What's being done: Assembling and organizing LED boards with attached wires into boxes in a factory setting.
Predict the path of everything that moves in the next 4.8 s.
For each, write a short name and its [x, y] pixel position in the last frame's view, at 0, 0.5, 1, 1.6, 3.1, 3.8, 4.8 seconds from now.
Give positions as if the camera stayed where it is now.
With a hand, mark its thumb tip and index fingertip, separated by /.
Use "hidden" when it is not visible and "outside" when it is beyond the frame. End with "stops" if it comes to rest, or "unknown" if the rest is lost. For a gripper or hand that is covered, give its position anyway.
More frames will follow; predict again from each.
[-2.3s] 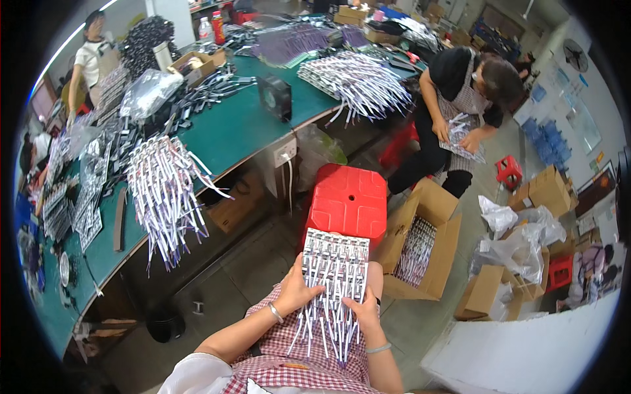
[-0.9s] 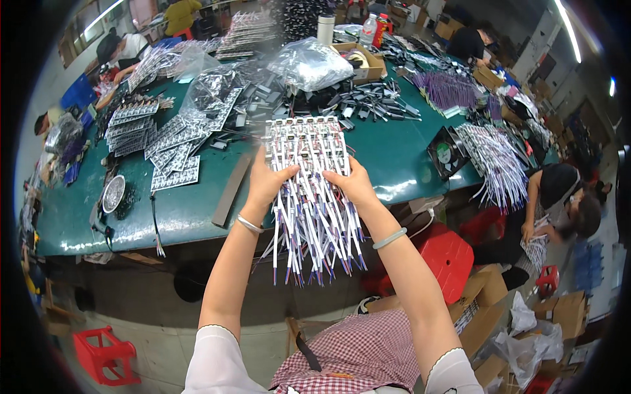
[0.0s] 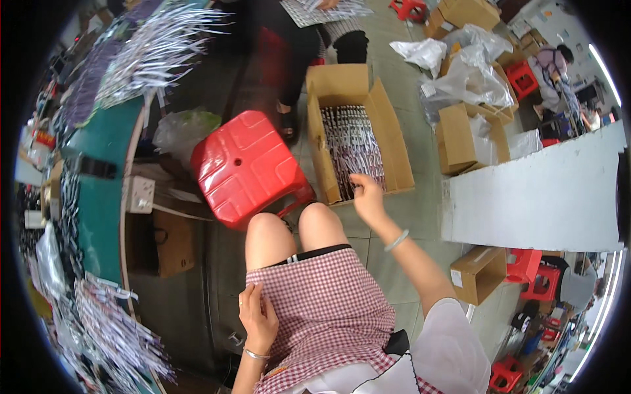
LED board panel with white wires: hidden hidden [336, 153] [333, 154] [317, 209] [304, 265] [299, 263]
left hand: [264, 298]/[258, 284] [282, 223]/[289, 196] [311, 191]/[317, 184] [308, 194]/[312, 185] [296, 198]/[303, 193] [277, 285]/[259, 263] [266, 286]/[277, 272]
right hand: [359, 186]/[352, 174] [329, 186]/[328, 170] [330, 194]/[331, 183] [322, 186]/[321, 187] [366, 257]/[379, 248] [346, 256]/[336, 253] [339, 240]/[333, 237]

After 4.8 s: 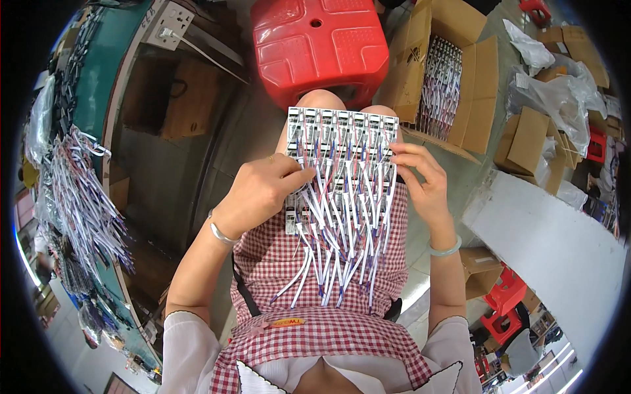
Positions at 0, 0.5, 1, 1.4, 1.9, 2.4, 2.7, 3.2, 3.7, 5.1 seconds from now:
left hand: [286, 184]/[309, 171] [289, 186]/[297, 180] [296, 137]/[296, 124] [305, 90]/[299, 99] [304, 91]/[299, 90] [309, 191]/[325, 179] [308, 194]/[319, 179] [311, 175]/[319, 163] [309, 102]/[306, 92] [325, 119]/[331, 111]
right hand: [398, 167]/[395, 159] [395, 176]/[390, 174] [393, 156]/[390, 142] [394, 128]/[389, 122] [386, 115]/[385, 106] [396, 178]/[388, 168] [392, 180]/[384, 170] [390, 157]/[389, 151] [377, 117]/[377, 112] [364, 129]/[366, 116]

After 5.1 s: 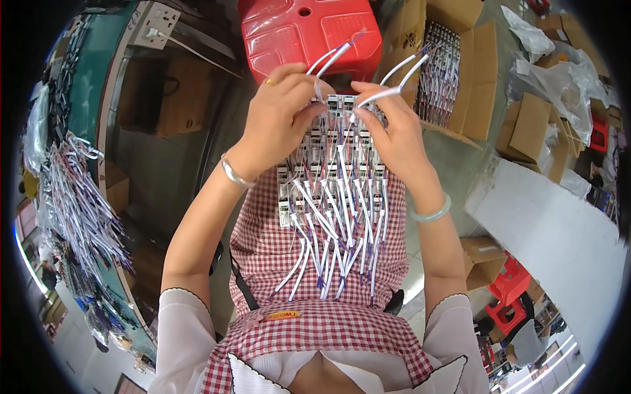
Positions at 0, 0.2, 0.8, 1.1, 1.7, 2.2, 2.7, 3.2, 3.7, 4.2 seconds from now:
left hand: [318, 108]/[323, 99] [322, 92]/[318, 87] [313, 98]/[314, 82] [334, 185]/[343, 172] [340, 134]/[345, 126] [331, 85]/[331, 81] [330, 135]/[344, 122] [343, 203]/[355, 192] [354, 170]/[356, 162] [346, 126]/[342, 122]
right hand: [359, 117]/[360, 103] [354, 96]/[360, 90] [364, 83]/[377, 77] [411, 137]/[420, 130] [392, 187]/[389, 176] [390, 197]/[382, 190] [397, 165]/[394, 157] [382, 126]/[379, 120] [381, 126]/[391, 113] [379, 199]/[373, 195]

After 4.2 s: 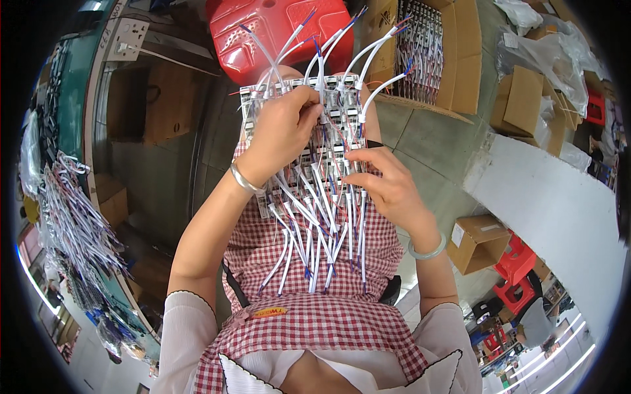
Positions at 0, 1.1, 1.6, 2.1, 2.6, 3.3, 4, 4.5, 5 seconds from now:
LED board panel with white wires: [306, 144] [311, 130] [317, 139] [304, 146] stops
left hand: [319, 109]/[314, 105] [333, 101]/[330, 98] [334, 105]/[331, 99] [257, 167]/[261, 159] [291, 190]/[292, 187] [302, 138]/[306, 131] [267, 127]/[269, 113] [279, 189]/[291, 178] [258, 94]/[256, 86]
right hand: [362, 182]/[354, 178] [348, 114]/[349, 99] [353, 114]/[350, 107] [375, 152]/[363, 144] [337, 171]/[329, 167] [318, 104]/[316, 94] [318, 102]/[325, 98] [334, 147]/[332, 140] [305, 177]/[293, 173]

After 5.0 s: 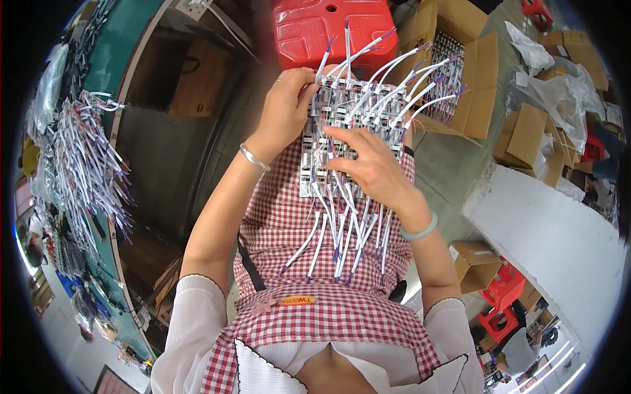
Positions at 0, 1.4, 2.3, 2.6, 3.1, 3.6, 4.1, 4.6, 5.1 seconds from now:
LED board panel with white wires: [351, 140] [354, 139] [353, 139] [352, 139] [351, 137] [352, 142] [352, 140] [338, 141] [335, 142]
left hand: [316, 84]/[315, 78] [288, 147]/[292, 132] [323, 130]/[320, 123] [322, 126]/[316, 120] [322, 126]/[316, 120] [325, 214]/[336, 201] [331, 147]/[331, 139] [318, 137]/[315, 136] [319, 135]/[318, 136]
right hand: [343, 166]/[334, 161] [358, 102]/[361, 97] [358, 175]/[355, 168] [350, 146]/[350, 143] [344, 135]/[349, 131] [367, 143]/[373, 134] [357, 187]/[354, 180] [346, 161]/[348, 152] [345, 148]/[350, 143]

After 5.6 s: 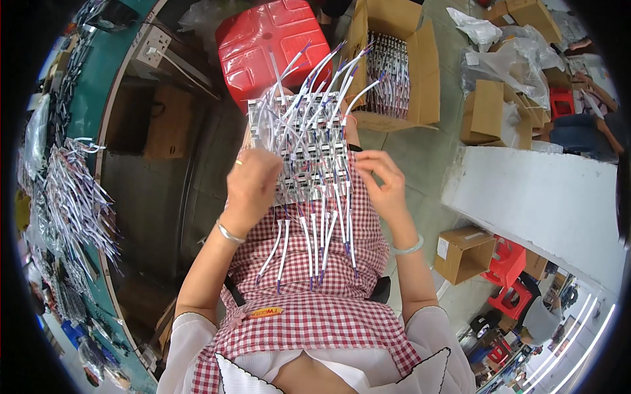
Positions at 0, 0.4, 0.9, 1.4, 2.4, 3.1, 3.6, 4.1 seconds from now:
left hand: [276, 169]/[282, 163] [322, 213]/[335, 201] [304, 155]/[307, 152] [300, 139]/[293, 142] [286, 203]/[293, 195] [291, 206]/[300, 197] [302, 222]/[316, 212] [332, 213]/[338, 207]
right hand: [361, 167]/[359, 162] [358, 191]/[349, 189] [340, 183]/[338, 175] [333, 145]/[334, 139] [349, 196]/[341, 193] [333, 136]/[332, 128] [372, 179]/[367, 171] [358, 203]/[352, 198]

